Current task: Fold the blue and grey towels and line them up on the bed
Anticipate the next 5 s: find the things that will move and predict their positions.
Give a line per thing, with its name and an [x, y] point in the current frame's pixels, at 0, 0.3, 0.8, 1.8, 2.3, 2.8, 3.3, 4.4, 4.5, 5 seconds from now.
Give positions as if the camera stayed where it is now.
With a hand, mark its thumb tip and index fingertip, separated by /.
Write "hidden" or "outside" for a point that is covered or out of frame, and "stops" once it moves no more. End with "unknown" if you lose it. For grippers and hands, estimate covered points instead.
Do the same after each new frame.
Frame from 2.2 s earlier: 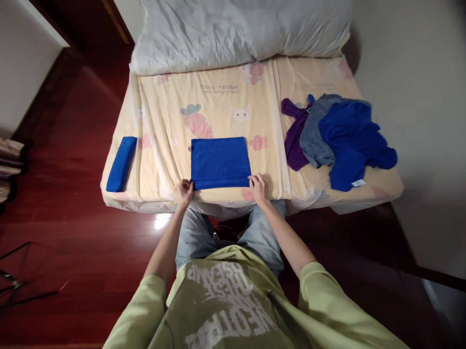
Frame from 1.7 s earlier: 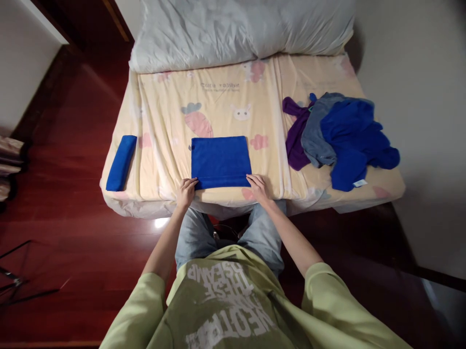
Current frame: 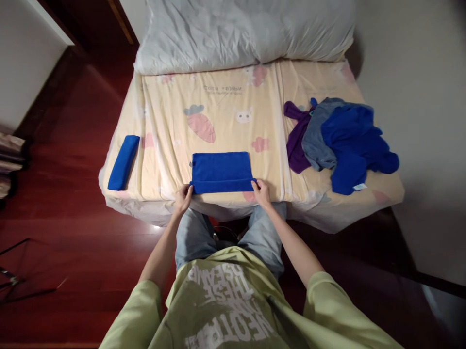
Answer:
left hand: [192, 186]/[193, 187] [192, 187]/[192, 191] [193, 188]/[192, 190] [194, 188]/[192, 189] [195, 191]/[200, 185] [193, 193]/[201, 183] [191, 196]/[195, 191] [193, 191]/[192, 194] stops
right hand: [252, 181]/[254, 188] [250, 181]/[252, 186] [250, 181]/[252, 185] [250, 182]/[252, 185] [251, 188]/[242, 183] [253, 189]/[243, 181] [255, 195]/[247, 189] [250, 184]/[251, 186] [250, 184]/[251, 187] [251, 184]/[253, 182]

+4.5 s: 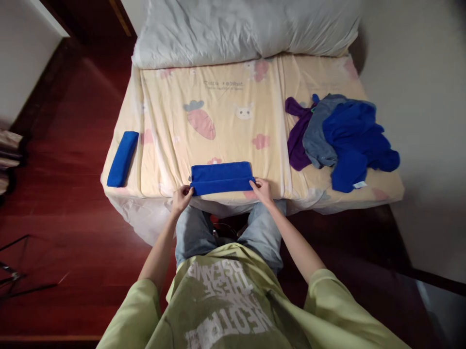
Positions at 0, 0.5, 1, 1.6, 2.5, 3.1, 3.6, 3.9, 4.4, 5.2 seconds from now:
blue towel: [222, 178] [222, 178] [221, 178] [223, 184] [223, 178] [222, 178] [223, 177] [222, 176] [183, 183] [139, 165]
left hand: [193, 187]/[192, 191] [194, 188]/[192, 189] [198, 194]/[200, 185] [193, 198]/[200, 190] [193, 175]/[192, 180] [192, 176]/[189, 176] [198, 187]/[203, 177] [194, 185]/[202, 178] [158, 211]/[160, 203] [129, 193]/[136, 187]
right hand: [250, 181]/[251, 184] [251, 182]/[253, 180] [252, 190]/[244, 181] [256, 195]/[245, 188] [249, 172]/[251, 177] [248, 173]/[250, 177] [247, 185]/[241, 176] [250, 179]/[242, 173] [210, 161]/[201, 161] [139, 140]/[141, 142]

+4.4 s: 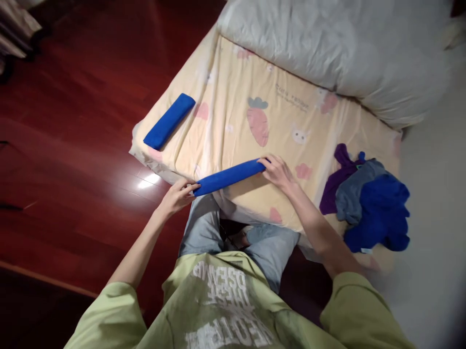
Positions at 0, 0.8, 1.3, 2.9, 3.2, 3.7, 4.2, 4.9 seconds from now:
blue towel: [229, 176] [181, 131] [182, 127] stops
blue towel: [384, 199] [384, 199] [384, 199] [391, 193] [385, 201] [267, 201] [258, 198] [264, 209]
left hand: [196, 193]/[200, 186] [163, 158]/[172, 155] [166, 163]/[173, 153] [216, 238]/[219, 231] [214, 235]/[216, 229] [231, 220]/[221, 206] [237, 216]/[230, 208] [217, 211]/[212, 213]
right hand: [265, 168]/[255, 163] [195, 107]/[193, 110] [206, 125]/[198, 117] [368, 205]/[369, 196] [361, 201]/[357, 189] [235, 218]/[228, 206] [260, 217]/[266, 213] [346, 231]/[348, 231]

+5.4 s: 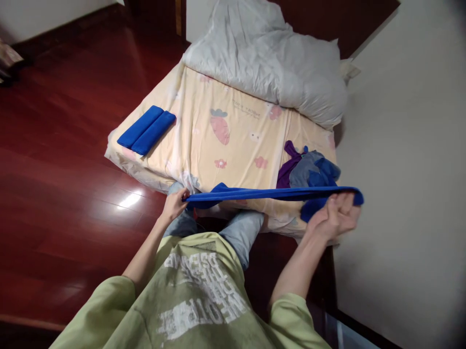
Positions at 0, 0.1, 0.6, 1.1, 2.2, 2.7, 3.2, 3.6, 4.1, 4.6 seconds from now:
blue towel: [258, 195] [267, 197] [266, 205] hidden [241, 163] [262, 126] [225, 167] [226, 169] [225, 170] [221, 172]
left hand: [187, 200]/[187, 198] [185, 201]/[189, 197] [168, 173]/[168, 170] unknown
right hand: [333, 201]/[350, 200] [358, 203]/[377, 206] [379, 201]/[374, 206] unknown

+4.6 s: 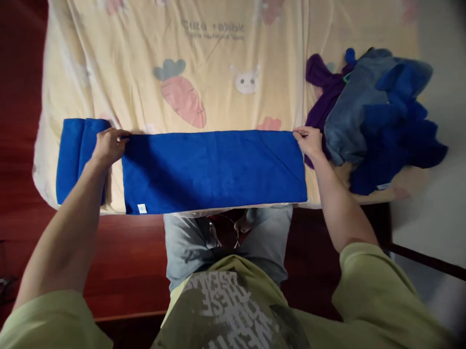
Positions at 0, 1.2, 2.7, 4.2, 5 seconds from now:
left hand: [129, 138]/[129, 134] [159, 149]/[145, 134] [189, 261]/[188, 246] [189, 221]/[193, 217] [221, 128]/[215, 135]
right hand: [295, 133]/[294, 130] [275, 144]/[282, 129] [228, 218]/[228, 219] [219, 199]/[216, 194] [218, 197]/[217, 196]

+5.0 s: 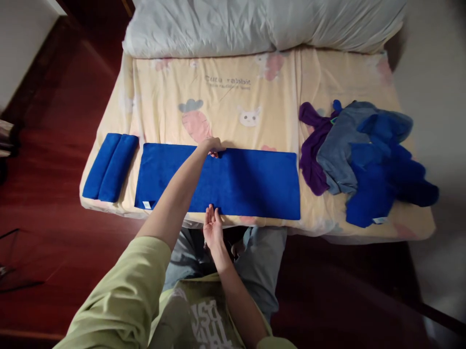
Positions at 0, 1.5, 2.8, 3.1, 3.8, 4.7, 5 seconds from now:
blue towel: [218, 181] [221, 183] [223, 209] [218, 225] [220, 89] [215, 183] [215, 190]
left hand: [225, 150]/[219, 155] [221, 121]/[218, 132] unknown
right hand: [215, 209]/[214, 207] [240, 216]/[236, 213] unknown

